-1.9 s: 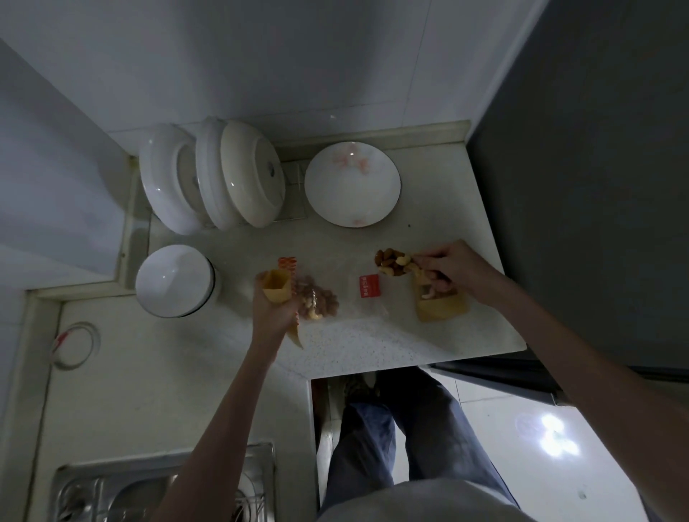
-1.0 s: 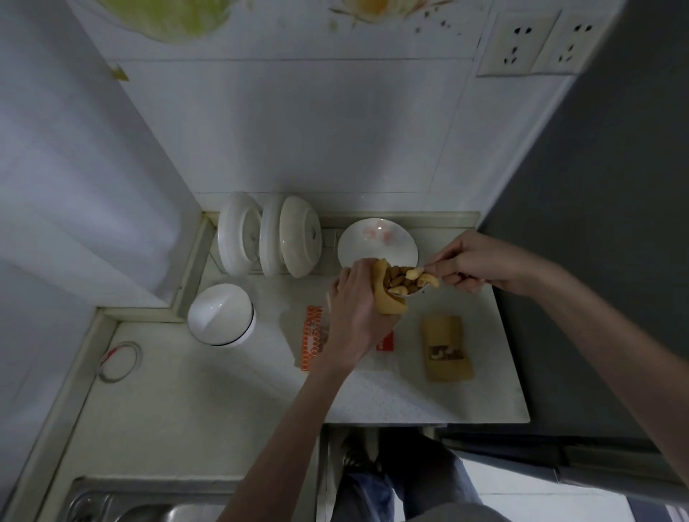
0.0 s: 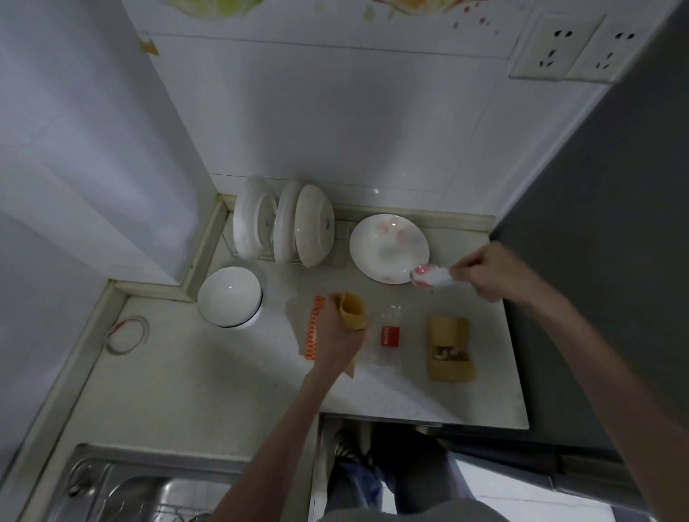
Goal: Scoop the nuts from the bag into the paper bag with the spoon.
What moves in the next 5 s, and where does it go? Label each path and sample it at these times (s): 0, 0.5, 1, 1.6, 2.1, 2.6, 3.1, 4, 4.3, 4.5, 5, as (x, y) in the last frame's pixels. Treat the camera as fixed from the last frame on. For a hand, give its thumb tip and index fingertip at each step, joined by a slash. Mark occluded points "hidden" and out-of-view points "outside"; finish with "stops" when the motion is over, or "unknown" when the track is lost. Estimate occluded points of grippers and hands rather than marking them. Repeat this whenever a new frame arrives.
white ceramic spoon with red pattern: (434, 277) (455, 335) (417, 333) (367, 336) (360, 339) (358, 340) (372, 337) (418, 342) (441, 337) (441, 327) (443, 282)
brown paper pouch with window: (351, 320) (349, 311) (309, 342) (322, 344) (319, 341) (319, 343) (318, 347) (319, 347) (320, 347) (317, 344) (387, 291)
clear plastic bag of nuts with red label: (366, 334) (366, 334) (366, 334) (357, 311) (344, 309) (335, 306) (354, 310) (378, 319) stops
left hand: (369, 328)/(354, 302) (367, 320)/(354, 287) (323, 343)/(310, 326) (334, 346)/(338, 340) (330, 345)/(332, 343) (331, 343)/(332, 345) (329, 345)/(331, 341) (334, 340)/(332, 339) (333, 343)/(333, 335) (338, 339)/(326, 330) (401, 306)/(387, 272)
right hand: (452, 271)/(448, 275) (473, 340)/(470, 353) (411, 329)/(420, 340) (384, 336)/(382, 338) (378, 340)/(378, 338) (375, 341)/(368, 343) (398, 342)/(386, 333) (430, 343)/(424, 343) (452, 345)/(447, 342) (455, 335)/(450, 332) (464, 278)/(454, 277)

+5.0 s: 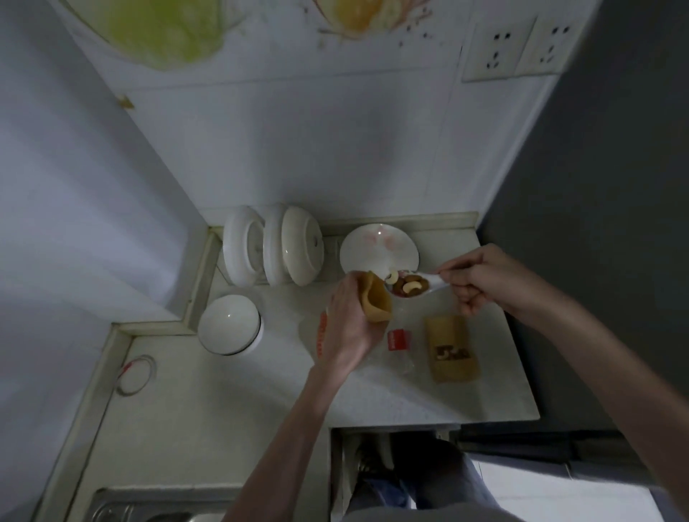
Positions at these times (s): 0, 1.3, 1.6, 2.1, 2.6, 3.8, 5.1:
white ceramic spoon with red pattern: (422, 283) (439, 338) (416, 338) (368, 338) (357, 352) (415, 311) (455, 307)
brown paper pouch with window: (374, 299) (318, 361) (309, 371) (321, 367) (320, 372) (357, 334) (405, 335)
clear plastic bag of nuts with red label: (382, 339) (382, 339) (382, 339) (342, 325) (341, 335) (359, 348) (359, 348)
left hand: (389, 312)/(371, 281) (336, 365)/(321, 342) (327, 369)/(314, 358) (330, 372)/(333, 362) (329, 371)/(335, 358) (373, 348)/(356, 320) (414, 320)/(409, 311)
right hand: (441, 277)/(431, 278) (452, 332)/(451, 345) (425, 337)/(424, 347) (387, 336)/(384, 343) (378, 350)/(374, 353) (433, 308)/(423, 304) (439, 329)/(436, 322)

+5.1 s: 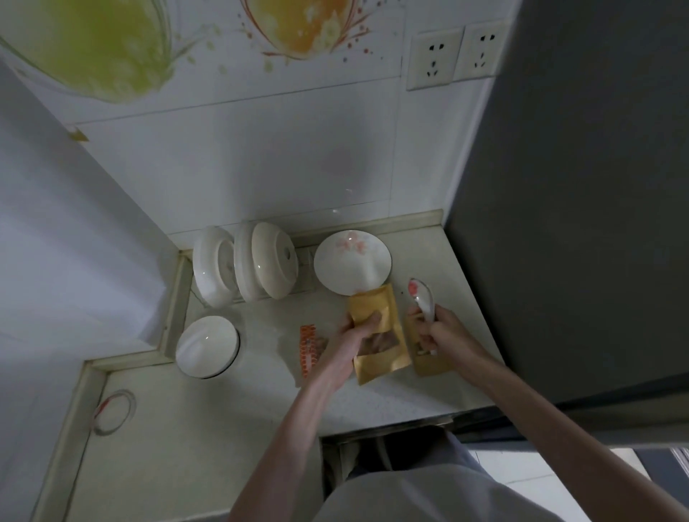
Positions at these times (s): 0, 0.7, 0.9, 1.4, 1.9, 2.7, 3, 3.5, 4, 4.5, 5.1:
white ceramic spoon with red pattern: (423, 300) (450, 365) (473, 350) (483, 327) (438, 362) (378, 423) (413, 480) outside outside outside hidden
brown paper pouch with window: (379, 334) (422, 398) (444, 372) (466, 350) stops
left hand: (385, 318)/(381, 310) (416, 374)/(421, 372) (397, 386)/(405, 378) (350, 417)/(358, 409) (325, 417)/(332, 410) outside outside outside outside unknown
right hand: (411, 324)/(407, 318) (438, 383)/(441, 383) (460, 360)/(461, 363) (481, 330)/(481, 334) (451, 374)/(445, 369) (395, 415)/(405, 424) (429, 473)/(446, 479) outside outside outside unknown

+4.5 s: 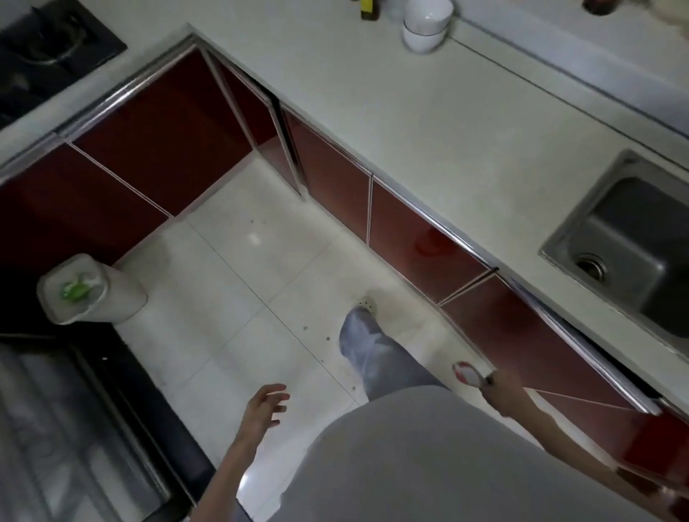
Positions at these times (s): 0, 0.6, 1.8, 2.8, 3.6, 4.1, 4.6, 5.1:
white ceramic spoon with red pattern: (470, 376) (382, 212) (445, 94) (517, 32) outside (534, 23) outside outside
brown paper pouch with window: outside outside outside outside outside (503, 16) (593, 258) outside
left hand: (279, 399)/(286, 393) (230, 260)/(240, 256) outside/(463, 1) outside outside (499, 3)/outside (593, 275)/(684, 271) outside
right hand: (491, 388)/(493, 400) (393, 222)/(390, 228) (438, 104)/(427, 110) (512, 48)/(503, 40) outside (516, 28)/(481, 35) (645, 296)/(575, 287) outside

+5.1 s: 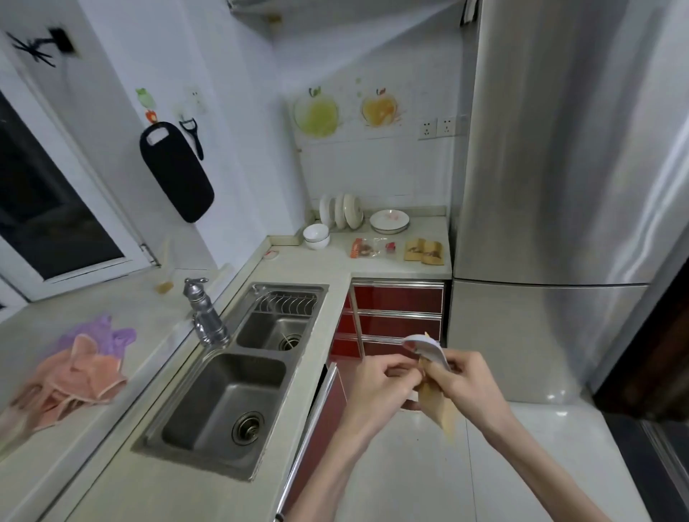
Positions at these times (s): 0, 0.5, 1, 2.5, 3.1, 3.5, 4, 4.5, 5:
white ceramic spoon with red pattern: (427, 350) (402, 279) (376, 265) (400, 201) (379, 198) (386, 210) (375, 223) (398, 236) (389, 239)
brown paper pouch with window: (435, 400) (398, 305) (372, 281) (398, 200) (375, 195) (373, 207) (364, 218) (344, 234) (352, 235)
left hand: (419, 372)/(434, 370) (401, 295)/(403, 310) (373, 278)/(370, 286) (399, 209)/(397, 213) (383, 207)/(380, 198) (376, 215)/(379, 208) (374, 234)/(371, 222) (353, 237)/(352, 240) (359, 239)/(359, 241)
right hand: (417, 359)/(419, 381) (398, 286)/(390, 298) (375, 271)/(381, 282) (397, 206)/(402, 210) (379, 202)/(382, 200) (384, 215)/(386, 216) (372, 229)/(371, 228) (400, 238)/(401, 237) (391, 238)/(390, 240)

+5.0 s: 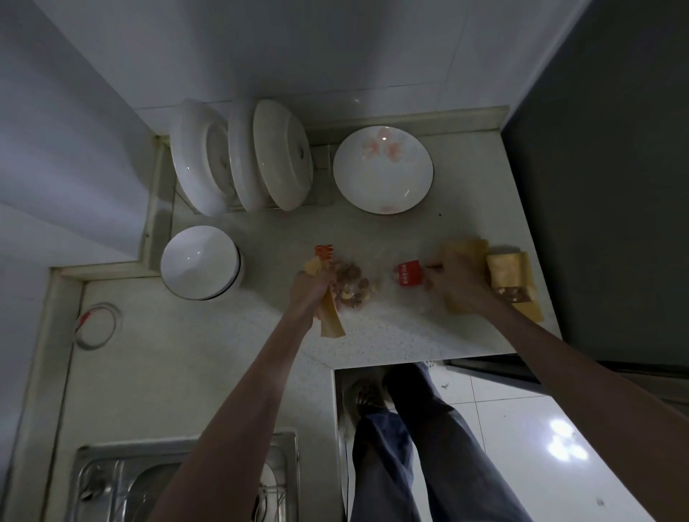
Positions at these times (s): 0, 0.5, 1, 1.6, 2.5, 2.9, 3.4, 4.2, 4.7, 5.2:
white ceramic spoon with red pattern: (418, 273) (401, 265) (388, 277) (379, 281) (379, 272) (396, 265) (434, 266) (463, 245) (440, 222) (456, 212)
brown paper pouch with window: (324, 298) (326, 286) (332, 292) (334, 294) (329, 295) (329, 294) (327, 294) (323, 266) (386, 239) (420, 220)
clear plastic bag of nuts with red label: (364, 280) (378, 264) (374, 274) (368, 276) (364, 269) (374, 269) (391, 267) (413, 277) stops
left hand: (333, 274)/(335, 279) (340, 274)/(342, 264) (346, 289)/(343, 280) (345, 289)/(343, 279) (331, 279)/(338, 273) (332, 280)/(335, 269) (329, 279)/(333, 270) (344, 271)/(335, 254) (421, 259)/(384, 215) (440, 238)/(420, 202)
right hand: (421, 270)/(424, 281) (429, 267)/(411, 248) (417, 273)/(413, 269) (397, 276)/(397, 285) (387, 263)/(382, 264) (405, 262)/(402, 258) (440, 265)/(436, 264) (477, 244)/(472, 245) (461, 208)/(457, 217) (473, 189)/(464, 184)

